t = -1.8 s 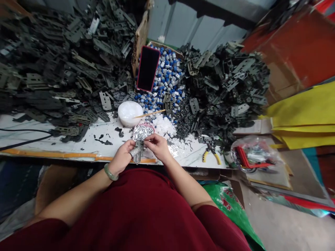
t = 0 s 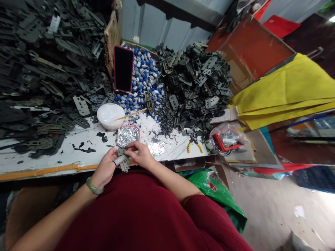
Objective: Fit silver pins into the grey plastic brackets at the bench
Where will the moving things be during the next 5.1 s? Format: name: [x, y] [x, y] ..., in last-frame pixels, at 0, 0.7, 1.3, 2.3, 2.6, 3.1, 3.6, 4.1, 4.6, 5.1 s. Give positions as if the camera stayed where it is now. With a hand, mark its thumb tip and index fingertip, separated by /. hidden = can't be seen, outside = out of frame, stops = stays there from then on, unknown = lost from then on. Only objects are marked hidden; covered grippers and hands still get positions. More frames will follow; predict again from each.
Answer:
grey plastic bracket: [124, 160] [128, 159] [128, 160] [131, 160] [129, 161] [130, 160] [130, 164] stops
left hand: [126, 159]/[121, 154] [132, 158]/[129, 152] [132, 158]/[128, 155] [134, 158]/[130, 154] [133, 160]/[129, 157] stops
right hand: [127, 151]/[126, 149] [156, 140]/[155, 142] [143, 143]/[142, 144] [142, 146]/[141, 147] [133, 152]/[134, 153] [135, 153]/[136, 154] [173, 143]/[170, 141] [173, 135]/[171, 136] [172, 135]/[170, 136] [172, 139]/[170, 139]

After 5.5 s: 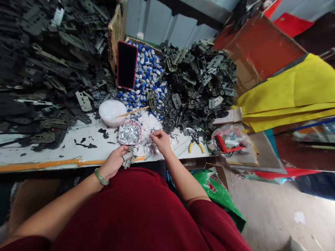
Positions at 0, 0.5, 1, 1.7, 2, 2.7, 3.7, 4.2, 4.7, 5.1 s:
grey plastic bracket: [128, 158] [129, 157] [126, 161] [125, 148] [122, 148] [105, 139] [112, 151] [110, 149] [119, 151] [122, 157]
dark grey slotted cover plate: [151, 100] [151, 100] [151, 100] [151, 100] [151, 100] hidden [150, 99] [150, 103] [124, 151] [123, 153]
thin wooden brush: [133, 112] [133, 112] [133, 112] [133, 112] [133, 112] [131, 100] stops
small blue and white plastic part: hidden hidden hidden hidden [128, 147] [109, 137] [120, 151] [116, 151] hidden hidden
left hand: [134, 157]/[132, 151] [133, 155]/[133, 150] [132, 157]/[130, 150] [128, 146]/[120, 143] [126, 147]/[119, 142] [108, 135]/[103, 133] [117, 145]/[116, 142] [115, 144]/[115, 142] [124, 148]/[124, 144] [128, 155]/[129, 146]
right hand: [150, 135]/[153, 137] [132, 149]/[135, 152] [158, 120]/[156, 119] [126, 147]/[128, 147] [133, 132]/[135, 137] [142, 90]/[140, 96] [148, 107]/[149, 104] [156, 110]/[153, 103] [123, 145]/[127, 140] [125, 148]/[131, 150]

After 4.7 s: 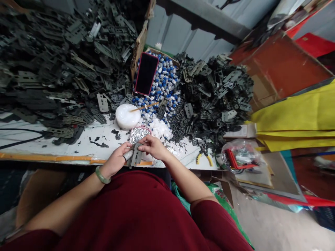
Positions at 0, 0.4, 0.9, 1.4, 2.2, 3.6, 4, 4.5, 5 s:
grey plastic bracket: [131, 155] [133, 161] [135, 160] [135, 156] [133, 158] [137, 159] [135, 160] stops
left hand: [137, 152]/[135, 148] [139, 159]/[140, 151] [142, 156]/[141, 151] [141, 151]/[143, 148] [140, 152]/[141, 149] [144, 152]/[143, 154] stops
right hand: [136, 149]/[140, 145] [137, 153]/[141, 155] [169, 142]/[167, 143] [161, 144]/[157, 142] [153, 146]/[151, 145] [164, 140]/[164, 142] [169, 142]/[167, 143] [170, 141]/[169, 141] [168, 142]/[167, 142]

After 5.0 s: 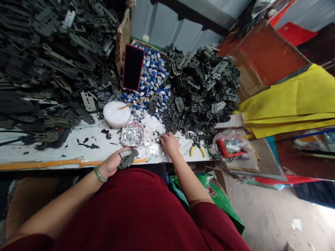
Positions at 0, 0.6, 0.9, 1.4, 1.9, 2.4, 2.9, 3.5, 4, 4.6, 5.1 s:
grey plastic bracket: [127, 160] [128, 159] [128, 158] [135, 162] [133, 164] [131, 165] [126, 155] [121, 160] [118, 156] hidden hidden
grey plastic bracket: [88, 102] [88, 102] [88, 102] [88, 102] [88, 102] [88, 102] [88, 102] [88, 102] [88, 102] [88, 102] [80, 121]
dark grey slotted cover plate: [128, 158] [129, 157] [130, 156] [135, 160] [134, 162] [132, 162] [127, 152] [121, 158] [117, 154] hidden hidden
left hand: [133, 150]/[135, 152] [134, 151]/[135, 152] [134, 149]/[136, 150] [134, 162]/[135, 159] [134, 165]/[133, 162] [133, 166]/[132, 164] [129, 154]/[128, 148] [127, 151]/[125, 149] [120, 150]/[122, 147] [79, 133]/[77, 126] unknown
right hand: [161, 137]/[161, 137] [164, 136]/[163, 137] [146, 144]/[144, 144] [137, 151]/[139, 154] [136, 157]/[137, 159] [132, 171]/[135, 161] [126, 157]/[131, 161] [114, 171]/[118, 157] [112, 167]/[114, 151] [134, 140]/[134, 138] [135, 138]/[135, 139]

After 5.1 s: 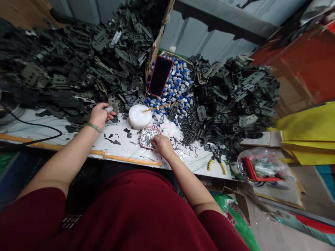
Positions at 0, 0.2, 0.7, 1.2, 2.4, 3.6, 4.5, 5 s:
grey plastic bracket: [111, 119] [107, 127] [143, 151] [143, 155] [145, 158] [147, 160] [148, 161] [149, 163]
right hand: [152, 141]/[152, 142] [151, 140]/[152, 141] [151, 141]/[151, 143] [147, 146]/[147, 148] [169, 147]/[168, 146] [155, 151]/[154, 154] [152, 153]/[152, 154] [151, 153]/[152, 155]

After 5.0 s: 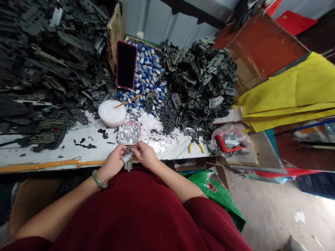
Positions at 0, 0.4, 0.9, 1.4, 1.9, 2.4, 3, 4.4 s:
grey plastic bracket: [128, 159] [128, 159] [127, 159] [126, 160] [126, 160] [126, 158] [126, 157] [121, 146]
left hand: [132, 158]/[129, 152] [133, 159]/[129, 153] [132, 159]/[129, 152] [131, 159]/[128, 152] [131, 160]/[128, 153] [131, 158]/[127, 152] [130, 156]/[130, 149] [124, 144]/[117, 142]
right hand: [131, 149]/[133, 150] [170, 141]/[170, 141] [173, 138]/[171, 138] [171, 135]/[170, 136] [171, 136]/[170, 135] [170, 138]/[169, 138] [130, 146]/[132, 150] [127, 146]/[122, 145]

